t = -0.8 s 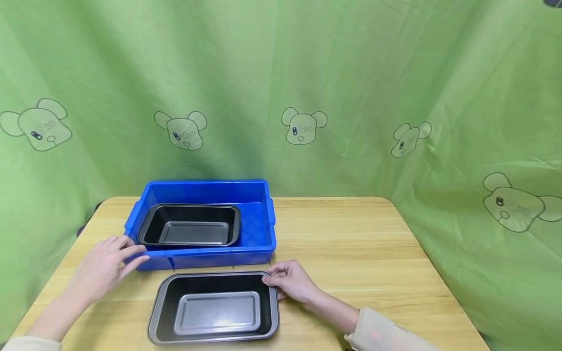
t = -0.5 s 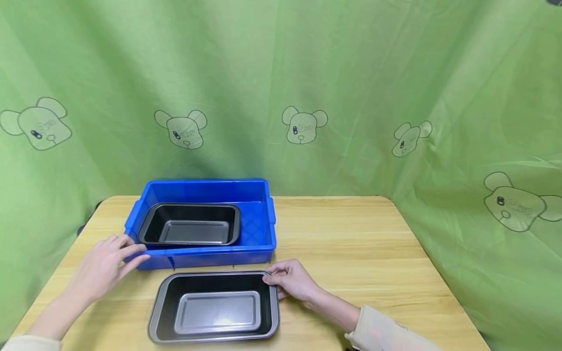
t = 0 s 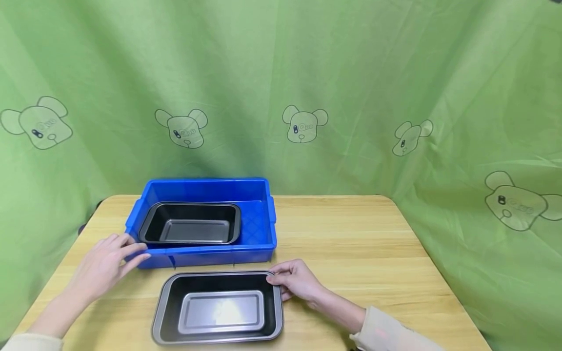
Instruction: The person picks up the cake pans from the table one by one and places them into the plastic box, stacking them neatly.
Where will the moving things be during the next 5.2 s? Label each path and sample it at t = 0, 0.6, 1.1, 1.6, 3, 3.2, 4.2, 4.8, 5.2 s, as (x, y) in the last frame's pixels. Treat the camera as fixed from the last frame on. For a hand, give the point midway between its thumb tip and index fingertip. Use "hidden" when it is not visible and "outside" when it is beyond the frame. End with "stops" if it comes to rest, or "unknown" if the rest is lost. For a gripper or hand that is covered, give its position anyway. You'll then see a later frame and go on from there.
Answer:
dark metal rectangular cake pan: (220, 308) (230, 311) (243, 306) (253, 303) (265, 256) (264, 251) (250, 225) (240, 215) (231, 211)
right hand: (280, 275) (290, 276) (302, 274) (313, 269) (329, 230) (328, 226) (313, 203) (302, 196) (293, 193)

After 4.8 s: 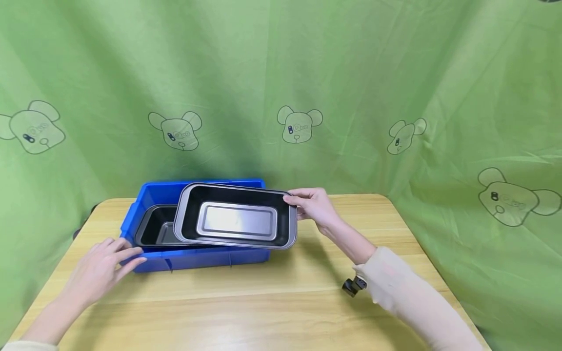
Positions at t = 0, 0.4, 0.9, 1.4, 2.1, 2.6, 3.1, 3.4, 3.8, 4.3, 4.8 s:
dark metal rectangular cake pan: (236, 216) (227, 213) (215, 209) (203, 210) (195, 214) (190, 217) (190, 222) stops
right hand: (298, 196) (288, 194) (275, 191) (263, 193) (253, 195) (248, 197) (244, 200) (243, 201) (243, 201) (245, 202) (247, 204)

